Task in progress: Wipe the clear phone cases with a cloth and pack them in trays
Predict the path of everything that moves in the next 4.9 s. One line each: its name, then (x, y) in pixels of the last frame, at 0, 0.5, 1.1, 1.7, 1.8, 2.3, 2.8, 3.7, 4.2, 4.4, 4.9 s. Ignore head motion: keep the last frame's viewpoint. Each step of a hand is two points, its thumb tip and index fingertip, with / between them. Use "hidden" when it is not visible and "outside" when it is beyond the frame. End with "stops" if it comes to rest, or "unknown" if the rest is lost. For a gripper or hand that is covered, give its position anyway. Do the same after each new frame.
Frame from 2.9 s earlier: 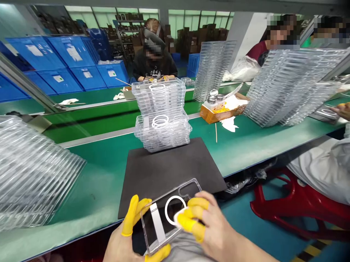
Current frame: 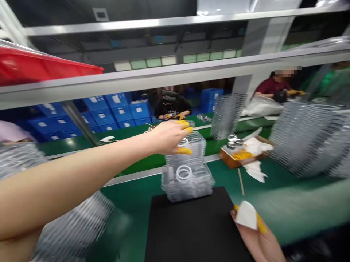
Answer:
white wiping cloth: (246, 215) (256, 170) (233, 145) (197, 260) (203, 253) outside outside outside (203, 260) outside (219, 253)
clear phone case with white ring: (184, 141) (182, 142) (211, 260) outside outside outside outside outside stops
left hand: (190, 151)/(189, 128) (183, 151)/(175, 132) outside/(186, 238) outside/(177, 242) outside/(179, 243) outside/(176, 243) outside/(183, 246) outside/(183, 247) outside/(183, 247) stops
right hand: (258, 212)/(246, 208) (252, 167)/(252, 164) (235, 144)/(238, 143) (209, 256)/(197, 255) (209, 252)/(197, 252) outside outside outside outside outside (223, 256)/(212, 258)

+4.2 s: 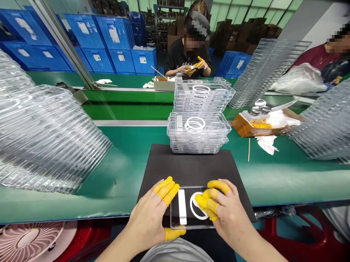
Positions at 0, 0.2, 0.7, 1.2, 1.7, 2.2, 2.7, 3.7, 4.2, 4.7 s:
white wiping cloth: (198, 200) (187, 210) (216, 198) (196, 218) (227, 204) (223, 193) (177, 206) (275, 189) (268, 108) hidden
clear phone case with white ring: (200, 206) (201, 207) (202, 206) (200, 207) (202, 206) (200, 206) (203, 207) (204, 196) (203, 206) (202, 216)
left hand: (181, 224)/(179, 187) (181, 223)/(178, 187) (182, 223)/(178, 187) (180, 221)/(178, 187) (181, 224)/(178, 188) (180, 222)/(177, 187) (180, 222)/(178, 189) (180, 195)/(186, 187) unknown
right hand: (202, 202)/(192, 206) (200, 207)/(189, 211) (219, 201)/(208, 200) (207, 218)/(200, 222) (236, 208)/(226, 208) (232, 197)/(227, 197) (188, 209)/(179, 214) (287, 189)/(269, 181) (267, 103)/(270, 103) unknown

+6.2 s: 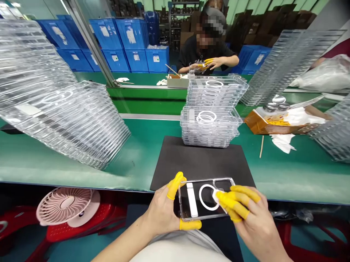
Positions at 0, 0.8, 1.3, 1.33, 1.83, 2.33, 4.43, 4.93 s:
white wiping cloth: (218, 196) (219, 208) (245, 190) (237, 190) (251, 212) (236, 205) hidden hidden
clear phone case with white ring: (208, 198) (207, 197) (206, 209) (205, 210) (206, 209) (208, 207) (58, 97) (54, 90)
left hand: (199, 226)/(187, 179) (200, 230)/(188, 179) (190, 230)/(184, 193) (190, 229)/(184, 193) (191, 226)/(185, 191) (194, 227)/(186, 190) (70, 125)/(54, 116) unknown
right hand: (222, 203)/(214, 199) (231, 218)/(223, 217) (249, 194)/(246, 192) (241, 193)/(238, 192) (256, 218)/(251, 213) (249, 215)/(242, 210) unknown

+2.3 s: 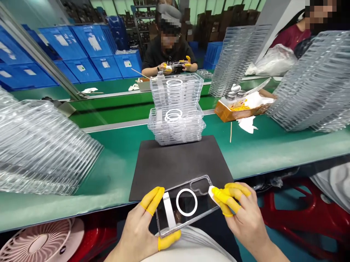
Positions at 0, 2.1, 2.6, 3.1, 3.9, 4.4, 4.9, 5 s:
white wiping cloth: (212, 193) hidden hidden (222, 156) (222, 156) (237, 92) (229, 113) (212, 155)
clear phone case with white ring: (187, 203) outside outside stops
clear phone case with white ring: (175, 114) hidden hidden (177, 120) (176, 124) (181, 152) (186, 177) (185, 178)
left hand: (176, 226)/(163, 192) outside unknown

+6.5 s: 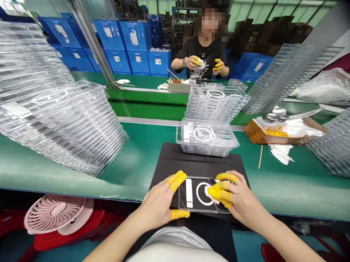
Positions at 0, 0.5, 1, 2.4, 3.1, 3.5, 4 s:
white wiping cloth: (210, 191) (193, 200) (210, 200) (205, 192) (257, 184) (250, 184) (197, 241)
clear phone case with white ring: (207, 194) (206, 194) (206, 194) (206, 193) (200, 177) (209, 221) (210, 225)
left hand: (186, 213)/(186, 176) (185, 209)/(185, 175) (186, 211)/(186, 176) (185, 208)/(185, 179) (187, 197)/(182, 163) (188, 246)/(181, 203) (192, 249)/(184, 205)
right hand: (216, 193)/(202, 193) (208, 200)/(195, 203) (217, 200)/(206, 201) (213, 196)/(203, 194) (270, 184)/(262, 177) (256, 184)/(254, 177) (215, 244)/(200, 239)

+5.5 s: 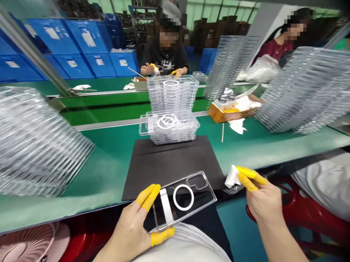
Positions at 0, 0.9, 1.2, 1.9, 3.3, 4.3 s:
white wiping cloth: (232, 177) (224, 96) (219, 114) (166, 202) (212, 189) (188, 200)
clear phone case with white ring: (184, 198) (179, 197) (181, 203) (179, 206) (180, 208) (181, 205)
left hand: (169, 224)/(159, 188) (153, 209)/(169, 216) (151, 200)/(175, 219) (153, 199)/(179, 219) (150, 214)/(172, 231) (166, 237)/(154, 191)
right hand: (236, 176)/(241, 169) (219, 91)/(221, 90) (225, 112)/(223, 107) (178, 201)/(165, 203) (222, 184)/(224, 178) (199, 206)/(190, 204)

